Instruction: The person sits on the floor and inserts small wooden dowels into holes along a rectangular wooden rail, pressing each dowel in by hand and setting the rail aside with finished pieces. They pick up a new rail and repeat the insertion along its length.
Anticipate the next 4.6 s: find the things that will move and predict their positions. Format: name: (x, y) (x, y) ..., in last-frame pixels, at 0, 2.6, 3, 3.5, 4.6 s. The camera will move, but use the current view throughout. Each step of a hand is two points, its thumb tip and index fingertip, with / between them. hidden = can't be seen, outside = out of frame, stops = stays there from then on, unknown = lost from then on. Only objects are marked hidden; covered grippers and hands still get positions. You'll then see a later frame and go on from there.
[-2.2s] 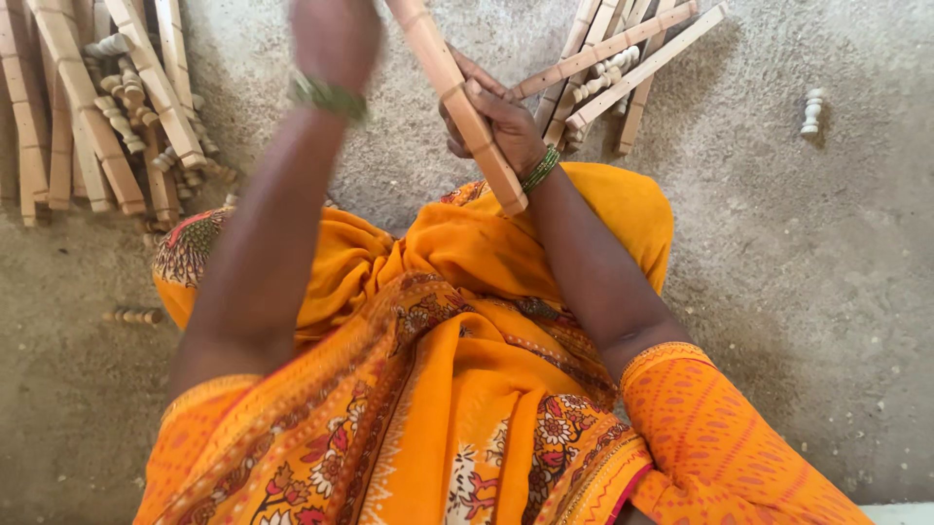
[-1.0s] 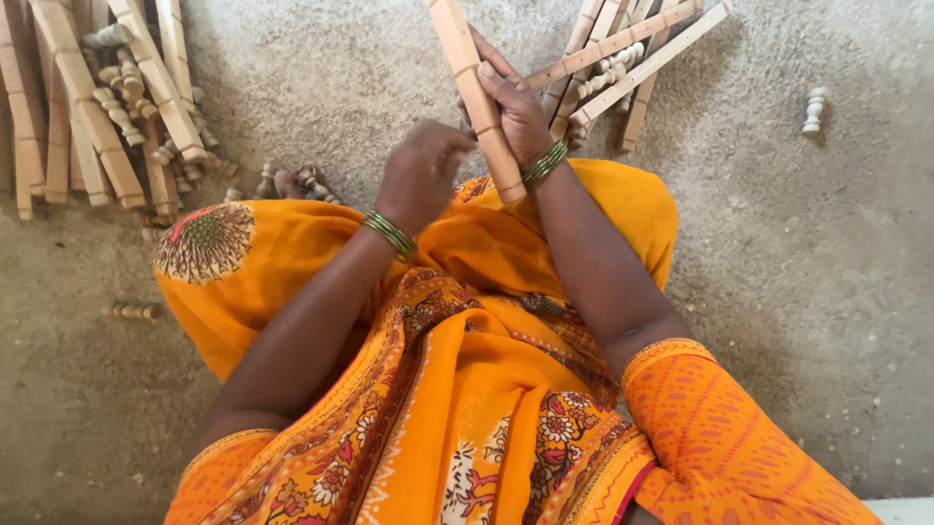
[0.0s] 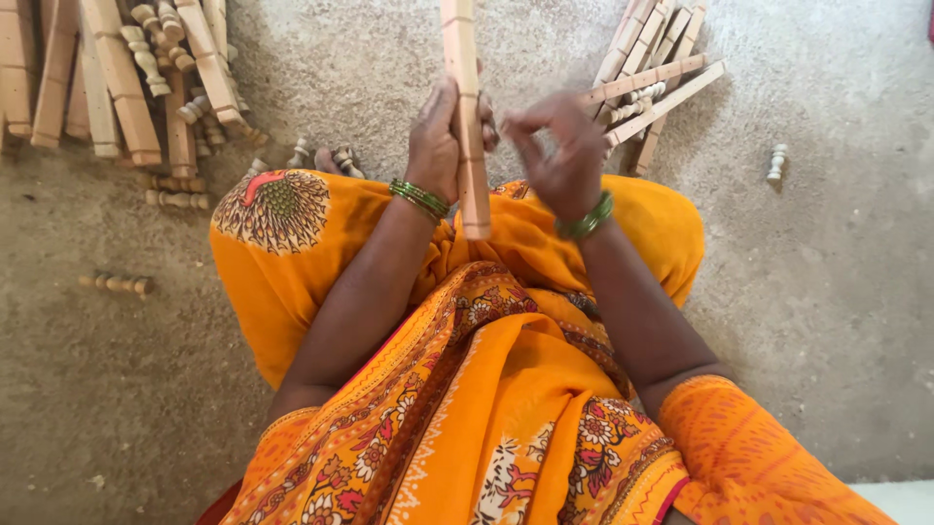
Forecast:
pinkish grooved wooden rail: (464, 95) (504, 96) (371, 115) (393, 109) (617, 106)
left hand: (448, 78)/(479, 65) (496, 143)/(514, 120) (434, 128)/(435, 115) (417, 118)/(383, 96) unknown
right hand: (509, 120)/(514, 121) (501, 76)/(513, 72) (465, 153)/(457, 138) (472, 141)/(458, 135) (627, 92)/(636, 90)

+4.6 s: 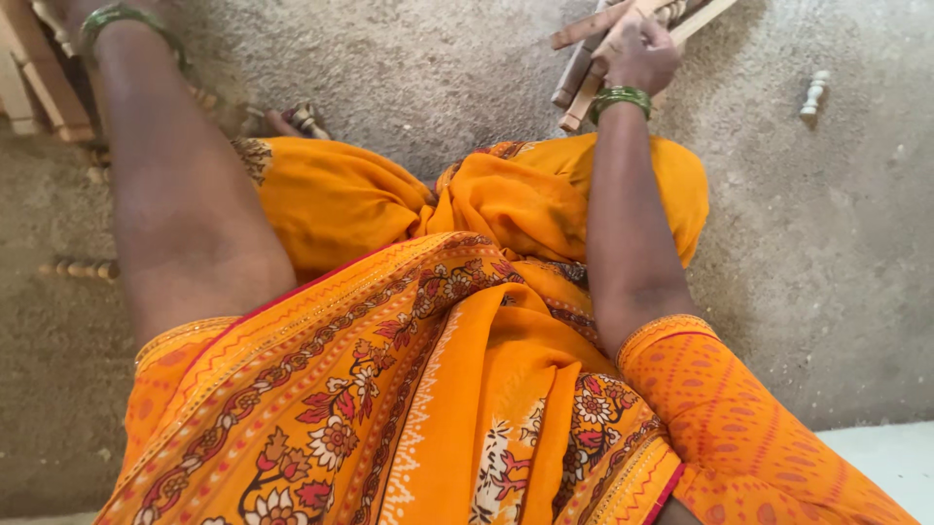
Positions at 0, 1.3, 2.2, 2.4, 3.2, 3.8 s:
pinkish grooved wooden rail: (630, 25) (645, 9) stops
pale grooved wooden rail: hidden (456, 15) (514, 40) (505, 36) (468, 26) (466, 34)
right hand: (644, 6)/(656, 1) (470, 91)/(448, 79) unknown

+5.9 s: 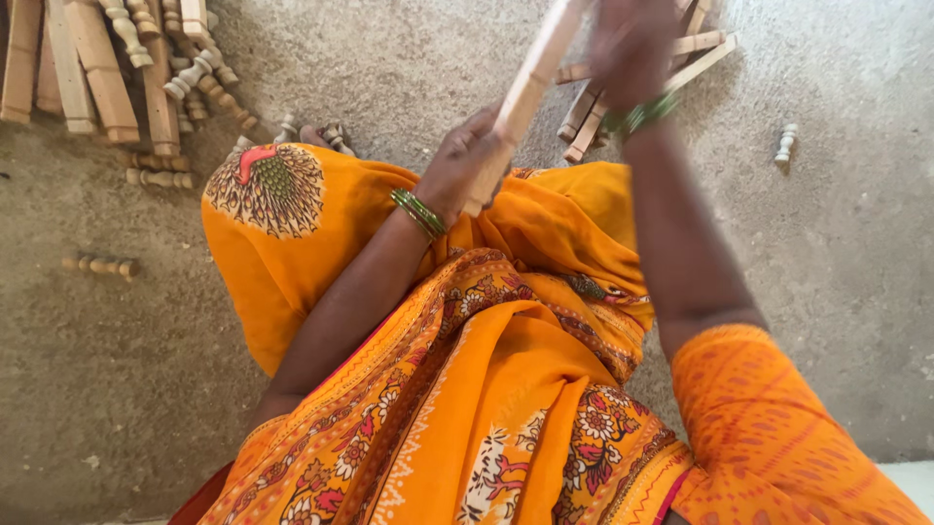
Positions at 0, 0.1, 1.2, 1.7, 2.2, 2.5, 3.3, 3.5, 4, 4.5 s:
pale grooved wooden rail: (530, 85) (515, 87) (500, 80) (517, 100) (514, 95) (500, 87) (502, 83) (512, 92) stops
left hand: (500, 126)/(513, 116) (479, 111)/(508, 111) (471, 106)/(488, 80) (486, 116)/(506, 96) (480, 117)/(502, 96) (483, 118)/(492, 86) (477, 105)/(485, 68) (482, 111)/(491, 75) (485, 111)/(505, 82) (483, 116)/(503, 85)
right hand: outside (557, 53)/(544, 58) (493, 161)/(481, 161) (550, 54)/(545, 57) (578, 33)/(569, 30) (513, 189)/(495, 188) (495, 176)/(482, 173) (513, 132)/(499, 135) (529, 105)/(525, 108) unknown

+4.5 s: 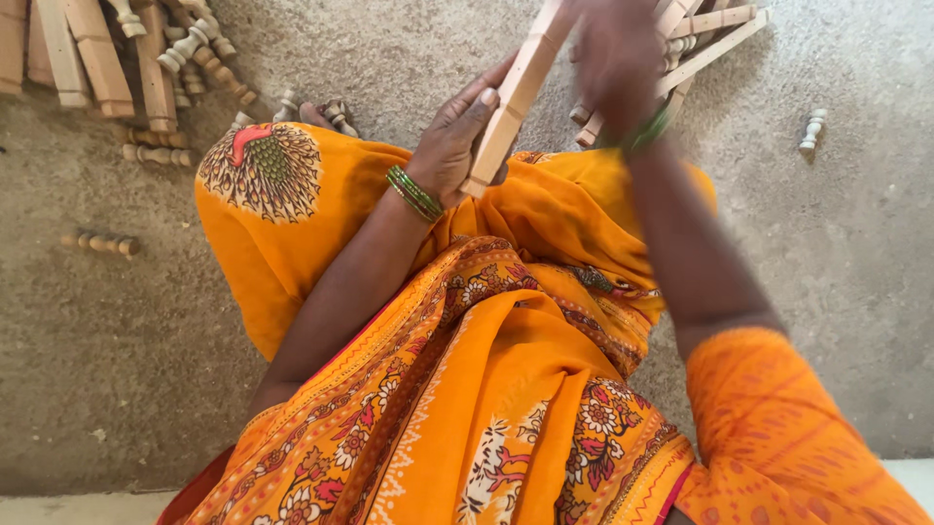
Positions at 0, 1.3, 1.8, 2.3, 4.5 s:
pale grooved wooden rail: (527, 73) (509, 69) (528, 80) (524, 77) (535, 83)
left hand: (490, 94)/(512, 61) (480, 85)/(506, 102) (495, 101)/(522, 98) (490, 97)/(518, 89) (501, 108)/(519, 78)

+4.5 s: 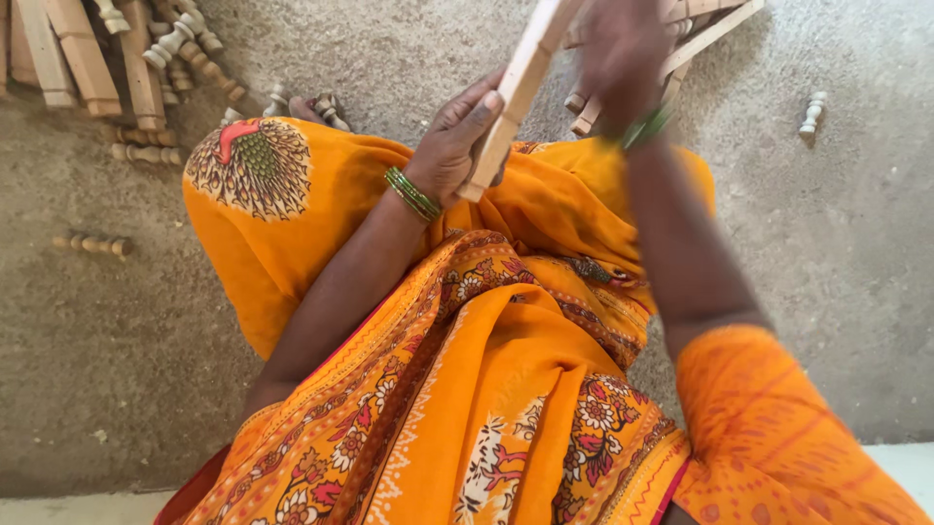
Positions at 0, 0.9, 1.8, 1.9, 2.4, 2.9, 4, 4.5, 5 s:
pale grooved wooden rail: (525, 73) (503, 57) (521, 37) (529, 16) outside outside (563, 13) outside (515, 3)
left hand: (491, 99)/(509, 69) (476, 81)/(492, 51) (491, 41)/(515, 12) (499, 21)/outside outside outside (531, 47)/(541, 29) outside (487, 5)/outside

